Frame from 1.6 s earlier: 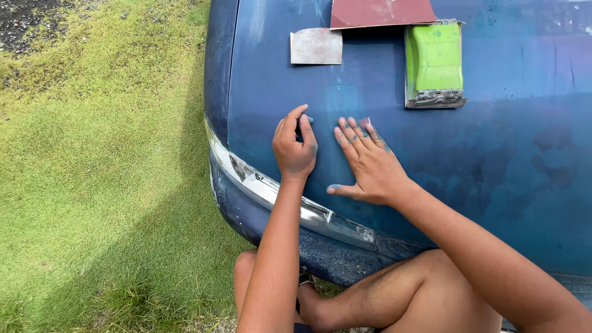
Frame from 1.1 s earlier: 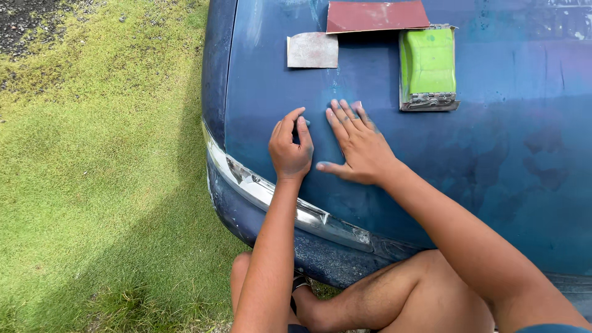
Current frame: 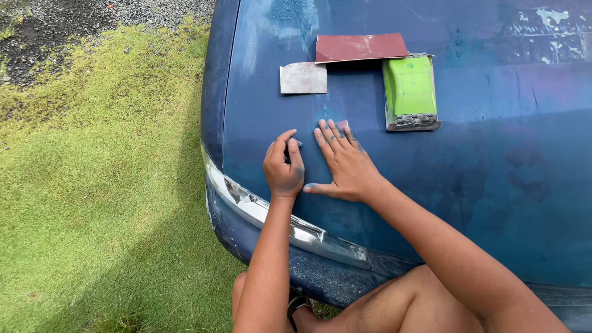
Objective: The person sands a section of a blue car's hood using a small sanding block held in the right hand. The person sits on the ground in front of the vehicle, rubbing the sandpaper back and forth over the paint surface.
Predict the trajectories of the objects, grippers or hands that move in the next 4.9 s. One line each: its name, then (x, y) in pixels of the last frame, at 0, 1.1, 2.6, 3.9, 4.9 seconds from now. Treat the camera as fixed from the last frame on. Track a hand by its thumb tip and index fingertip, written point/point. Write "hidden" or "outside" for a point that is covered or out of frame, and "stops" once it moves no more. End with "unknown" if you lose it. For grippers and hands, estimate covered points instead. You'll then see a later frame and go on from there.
small reddish-brown sandpaper piece: (339, 136) (334, 133) (340, 131) (335, 119) (337, 118)
left hand: (290, 140)/(296, 132) (299, 139)/(299, 132) (285, 138)/(299, 155) (292, 142)/(295, 164) (286, 140)/(295, 161)
right hand: (302, 192)/(315, 133) (318, 155)/(315, 130) (298, 190)/(322, 128) (302, 188)/(317, 117) (299, 178)/(318, 116)

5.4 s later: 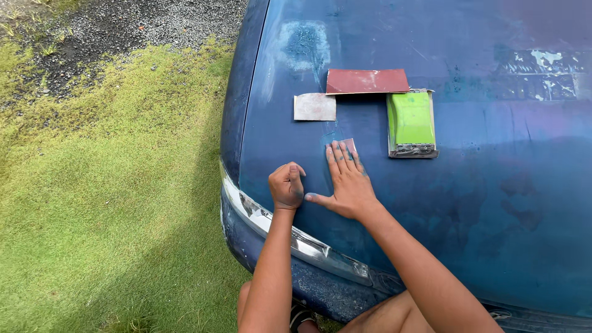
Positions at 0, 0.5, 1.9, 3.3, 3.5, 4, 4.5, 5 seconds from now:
small reddish-brown sandpaper piece: (344, 154) (346, 151) (353, 168) (351, 172) (343, 155) (343, 146) stops
right hand: (305, 199)/(327, 150) (311, 187)/(329, 148) (315, 214)/(335, 166) (318, 217)/(335, 170) (310, 194)/(327, 151) (304, 171)/(328, 137) (303, 165)/(327, 133) (303, 163)/(329, 134)

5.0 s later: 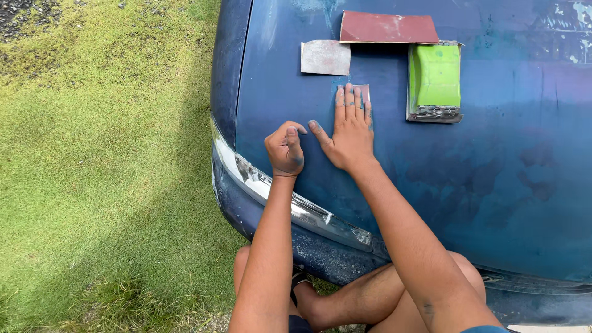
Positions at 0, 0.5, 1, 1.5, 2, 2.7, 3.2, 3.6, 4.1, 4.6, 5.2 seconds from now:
small reddish-brown sandpaper piece: (354, 101) (355, 103) (356, 127) (360, 139) (365, 139) (349, 94) (351, 113) (353, 123) (350, 115) (353, 123) (356, 167)
right hand: (309, 124)/(338, 91) (308, 136)/(336, 96) (313, 170)/(337, 123) (320, 178)/(341, 135) (321, 180)/(346, 135) (307, 130)/(330, 88) (306, 154)/(332, 108) (312, 166)/(333, 118) (304, 159)/(329, 110) (303, 166)/(333, 117) (304, 225)/(337, 163)

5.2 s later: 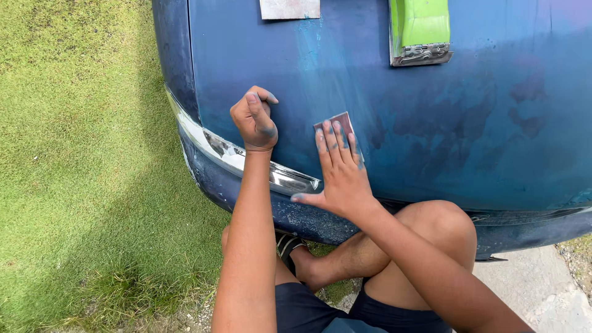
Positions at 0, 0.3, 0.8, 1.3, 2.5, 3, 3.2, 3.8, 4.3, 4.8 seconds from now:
small reddish-brown sandpaper piece: (338, 132) (318, 89) (321, 93) (323, 101) (335, 151) (343, 119) (339, 79) (372, 132) (374, 126) (369, 119)
right hand: (289, 200)/(317, 130) (272, 163)/(297, 84) (275, 169)/(301, 89) (279, 177)/(302, 98) (289, 211)/(316, 145) (294, 184)/(324, 110) (289, 152)/(324, 78) (324, 194)/(354, 126) (324, 184)/(356, 119) (314, 175)/(352, 111)

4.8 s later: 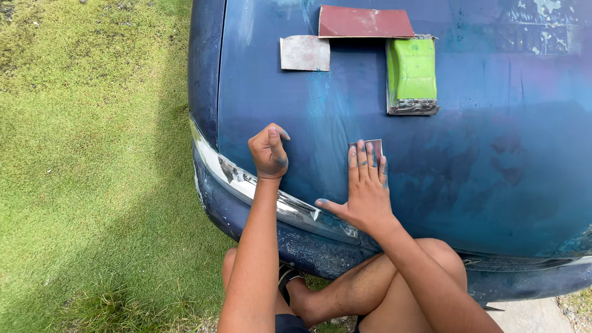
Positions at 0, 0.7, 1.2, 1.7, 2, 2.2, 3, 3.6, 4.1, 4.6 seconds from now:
small reddish-brown sandpaper piece: (366, 156) (351, 107) (351, 110) (349, 106) (361, 138) (353, 108) (363, 152) (363, 141) (358, 145) (361, 161)
left hand: (270, 127)/(288, 142) (273, 126)/(289, 143) (279, 126)/(290, 143) (275, 127)/(290, 144) (276, 128)/(290, 144) (276, 126)/(290, 143) (281, 125)/(290, 144) (287, 125)/(291, 145) (283, 125)/(291, 143) (288, 125)/(291, 145)
right hand: (314, 203)/(352, 149) (295, 151)/(334, 97) (297, 153)/(335, 100) (297, 152)/(332, 98) (311, 187)/(345, 134) (299, 148)/(336, 99) (312, 193)/(344, 142) (316, 188)/(345, 136) (314, 193)/(339, 142) (326, 219)/(341, 161)

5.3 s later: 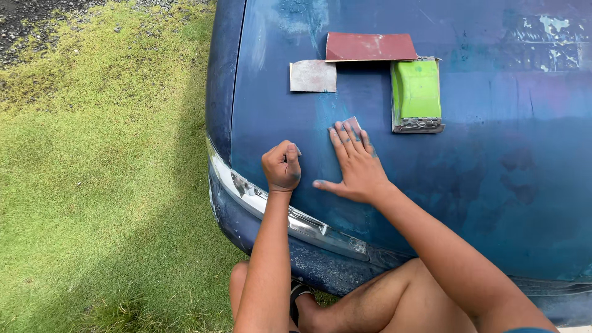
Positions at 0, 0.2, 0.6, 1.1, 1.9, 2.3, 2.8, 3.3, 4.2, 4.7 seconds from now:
small reddish-brown sandpaper piece: (350, 133) (345, 119) (349, 122) (355, 136) (367, 192) (366, 184) (361, 186) (359, 189) (355, 176) (369, 181)
left hand: (289, 143)/(298, 160) (288, 144)/(297, 159) (286, 144)/(297, 159) (285, 145)/(296, 160) (286, 145)/(298, 159) (286, 144)/(297, 157) (283, 146)/(299, 156) stops
right hand: (313, 186)/(331, 132) (303, 168)/(328, 116) (305, 170)/(332, 117) (307, 181)/(339, 129) (316, 227)/(352, 183) (313, 208)/(353, 173) (311, 214)/(348, 175) (313, 219)/(346, 180) (309, 220)/(340, 171) (323, 222)/(352, 176)

